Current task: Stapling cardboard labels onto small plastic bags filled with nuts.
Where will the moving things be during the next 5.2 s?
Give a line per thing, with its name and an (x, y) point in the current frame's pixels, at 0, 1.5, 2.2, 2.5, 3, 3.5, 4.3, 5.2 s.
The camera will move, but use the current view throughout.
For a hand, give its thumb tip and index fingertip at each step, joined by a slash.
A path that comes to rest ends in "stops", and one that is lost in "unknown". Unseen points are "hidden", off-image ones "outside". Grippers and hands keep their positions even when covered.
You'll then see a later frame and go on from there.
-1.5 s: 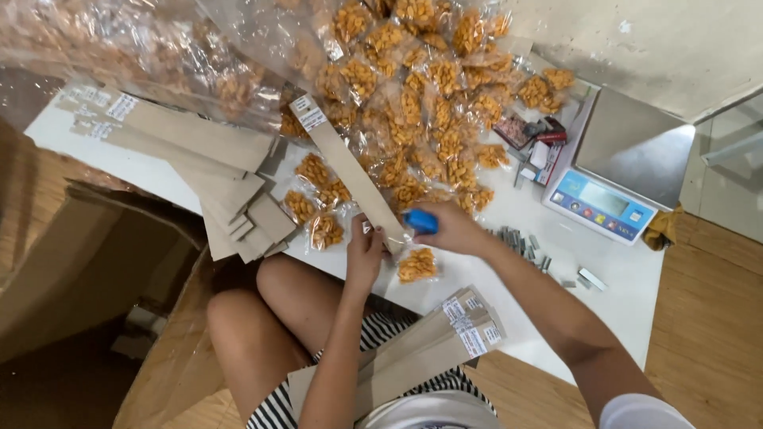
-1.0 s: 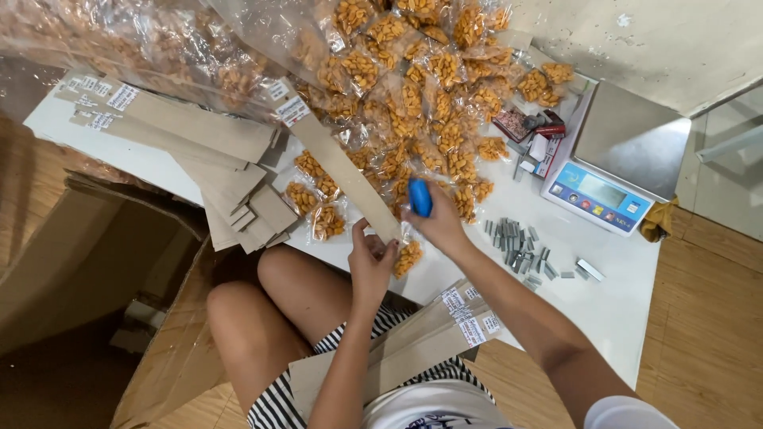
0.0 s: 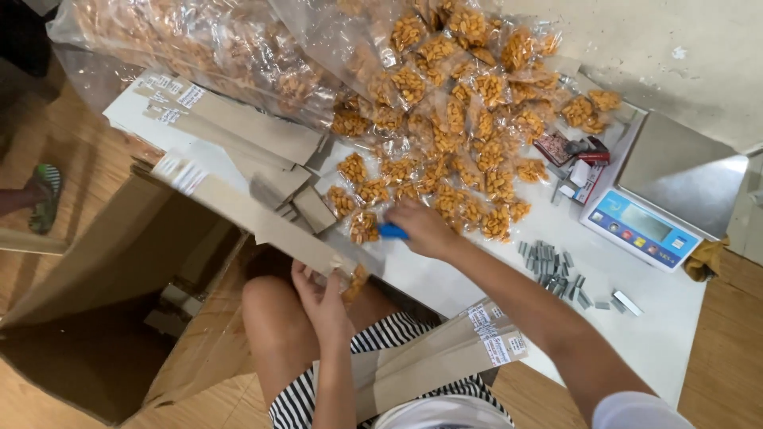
blue stapler: (393, 231) (398, 192) (459, 204) (414, 212) (399, 195) (428, 211) (434, 213) (395, 193)
labeled cardboard strip: (256, 218) (361, 161) (362, 199) (358, 190) (376, 196) (359, 217) (354, 218) (376, 207)
small bag of nuts: (355, 281) (405, 273) (429, 285) (431, 283) (426, 287) (432, 290) (431, 291) (439, 297)
small bag of nuts: (364, 226) (405, 260) (420, 271) (425, 271) (421, 277) (422, 279) (421, 281) (431, 286)
small bag of nuts: hidden hidden (423, 230) (417, 254) (414, 266) (411, 264) (407, 267) (421, 276)
small bag of nuts: hidden hidden hidden hidden hidden (433, 228) (406, 219) (415, 264)
left hand: (341, 273)/(305, 255) (389, 248)/(380, 238) (379, 246)/(385, 237) (391, 248)/(389, 236) (398, 251)/(391, 244) (387, 254)/(377, 244) (370, 248)/(371, 240) (399, 251)/(387, 244)
right hand: (397, 235)/(384, 219) (386, 183)/(387, 204) (442, 222)/(445, 194) (403, 234)/(402, 207) (383, 186)/(387, 208) (430, 223)/(419, 204) (418, 234)/(421, 209) (382, 187)/(385, 206)

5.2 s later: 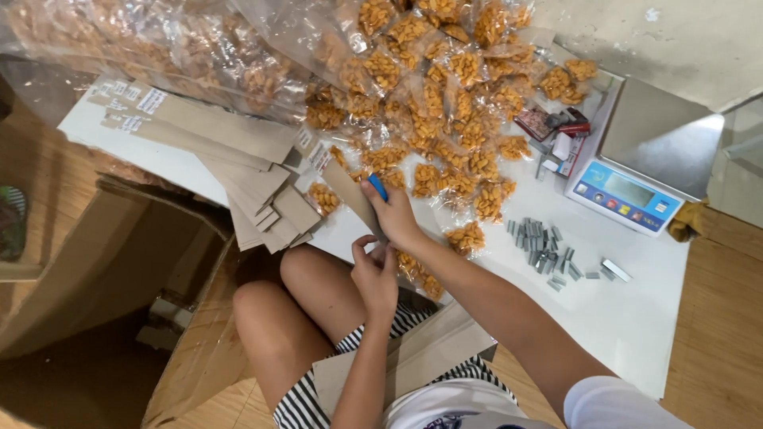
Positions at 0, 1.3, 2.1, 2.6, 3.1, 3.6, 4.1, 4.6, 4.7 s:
blue stapler: (378, 188) (392, 184) (460, 188) (400, 174) (383, 161) (434, 140) (415, 162) (375, 154) (368, 154)
labeled cardboard strip: (360, 205) (369, 215) (375, 217) (383, 207) (389, 207) (393, 206) (386, 209) (380, 208) (379, 209)
small bag of nuts: (433, 288) (448, 288) (454, 289) (453, 285) (455, 284) (457, 274) (455, 271) (443, 273) (439, 273)
small bag of nuts: (423, 279) (439, 280) (443, 279) (445, 276) (447, 276) (448, 265) (446, 263) (435, 266) (431, 266)
small bag of nuts: (412, 269) (428, 270) (432, 269) (436, 265) (438, 267) (437, 256) (436, 254) (427, 257) (423, 259)
small bag of nuts: (405, 259) (419, 261) (420, 259) (428, 255) (429, 258) (427, 246) (425, 245) (418, 250) (414, 250)
small bag of nuts: hidden (410, 249) (406, 245) (419, 244) (419, 249) (417, 234) (416, 236) (409, 240) (406, 242)
small bag of nuts: hidden hidden (430, 183) (410, 231) (408, 235) (406, 221) (406, 227) (400, 230) (397, 232)
small bag of nuts: hidden hidden hidden hidden hidden (396, 169) (393, 214) (388, 215) (386, 218)
left hand: (388, 247)/(375, 242) (386, 243)/(378, 232) (378, 238)/(372, 226) (383, 225)/(378, 211) (387, 224)/(377, 211) (366, 202)/(364, 202) (338, 206)/(363, 202) (369, 209)/(361, 200) (367, 209)/(362, 201)
right hand: (364, 184)/(369, 202) (371, 196)/(379, 183) (451, 201)/(454, 170) (391, 197)/(393, 163) (367, 156)/(370, 173) (410, 162)/(422, 134) (401, 195)/(403, 162) (358, 143)/(363, 139) (359, 140)/(359, 158)

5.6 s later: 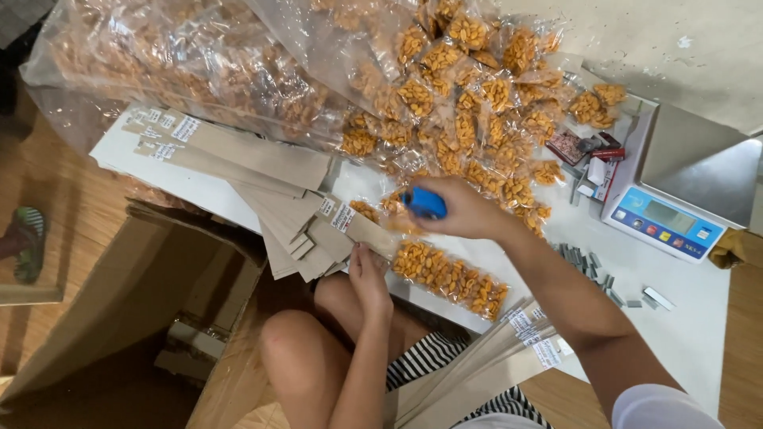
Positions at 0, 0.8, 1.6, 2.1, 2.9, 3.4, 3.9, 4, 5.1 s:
blue stapler: (424, 204) (385, 192) (416, 214) (388, 178) (412, 170) (384, 192) (359, 185) (361, 187) (451, 251)
labeled cardboard strip: (409, 256) (407, 256) (414, 255) (416, 252) (427, 258) (425, 257) (405, 254) (408, 257) (124, 320)
small bag of nuts: (494, 303) hidden (497, 300) (491, 306) (513, 305) (506, 305) hidden hidden hidden
small bag of nuts: (482, 296) hidden (486, 294) (481, 299) (502, 299) (497, 298) hidden hidden hidden
small bag of nuts: (470, 290) hidden (476, 288) (472, 292) (492, 292) (486, 291) hidden hidden hidden
small bag of nuts: (458, 282) hidden (465, 283) (462, 286) (481, 285) (475, 285) hidden hidden hidden
small bag of nuts: (445, 276) hidden (454, 278) (452, 279) (470, 279) (465, 280) hidden hidden hidden
small bag of nuts: (430, 269) hidden (441, 271) (443, 272) (458, 273) (454, 274) hidden hidden hidden
small bag of nuts: (412, 260) (420, 269) (427, 265) (430, 265) (443, 264) (441, 266) hidden hidden hidden
small bag of nuts: (398, 209) (411, 258) (406, 256) (418, 256) (427, 255) (427, 259) hidden hidden hidden
small bag of nuts: hidden hidden (400, 245) (405, 242) (409, 245) (415, 251) (410, 258) (413, 262) hidden
small bag of nuts: hidden hidden hidden hidden (397, 199) (402, 237) (398, 248) (400, 251) (134, 319)
left hand: (362, 246)/(362, 242) (389, 252)/(383, 244) (361, 245)/(365, 236) (380, 243)/(372, 231) (377, 240)/(369, 235) (375, 240)/(368, 229) (374, 246)/(369, 238) (376, 248)/(371, 238) (109, 329)/(116, 324)
right hand: (412, 226)/(400, 193) (369, 185)/(373, 200) (406, 243)/(394, 221) (370, 198)/(377, 163) (405, 192)/(405, 159) (385, 217)/(371, 192) (344, 181)/(348, 197) (345, 183)/(350, 197) (439, 220)/(428, 240)

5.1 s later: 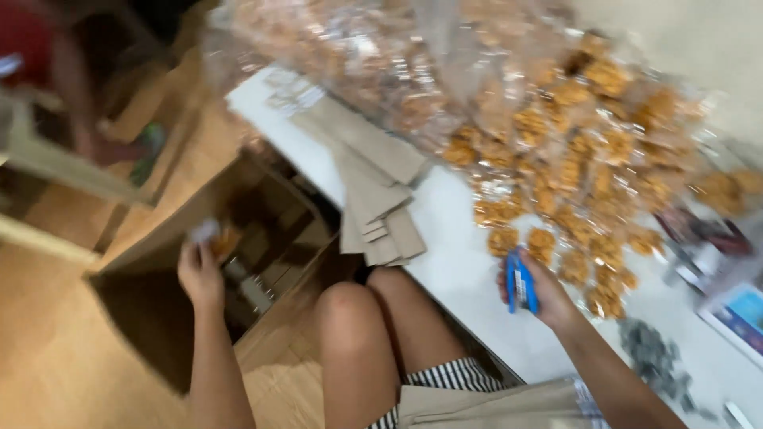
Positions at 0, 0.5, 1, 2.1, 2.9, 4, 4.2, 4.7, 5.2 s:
blue stapler: (520, 284) (583, 211) (585, 219) (532, 279) (520, 255) (552, 320) (575, 387) (570, 325) (540, 288)
labeled cardboard strip: hidden (519, 417) (519, 424) (486, 205) (473, 191) (473, 212) stops
small bag of nuts: hidden hidden (557, 181) (516, 313) (505, 317) (514, 324) stops
right hand: (519, 249)/(499, 265) (567, 221)/(581, 199) (574, 226)/(574, 199) (517, 294)/(523, 266) (513, 245)/(507, 263) (550, 303)/(538, 314) (622, 398)/(601, 385) (686, 361)/(685, 340) (567, 335)/(573, 314)

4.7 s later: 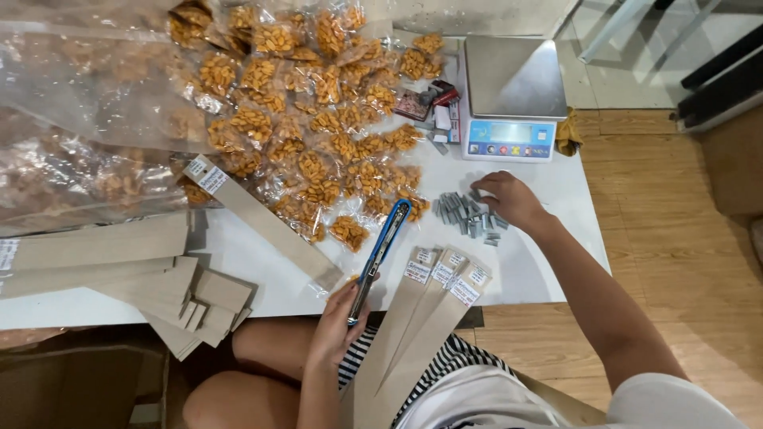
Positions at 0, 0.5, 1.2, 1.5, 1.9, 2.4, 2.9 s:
blue stapler: (379, 256) (345, 245) (341, 246) (341, 251) (350, 274) (316, 218) (326, 245)
small bag of nuts: (348, 232) (348, 232) (348, 232) (348, 232) (348, 232) (349, 241) (347, 281)
left hand: (357, 285)/(378, 275) (331, 278)/(348, 268) (326, 281)/(343, 273) (329, 280)/(346, 272) (333, 280)/(338, 261) (303, 274)/(284, 263) (302, 278)/(288, 264)
right hand: (482, 200)/(471, 187) (376, 269)/(368, 249) (340, 278)/(329, 274) (343, 229)/(344, 216) (328, 266)/(335, 260) (333, 229)/(316, 205) (323, 264)/(317, 238)

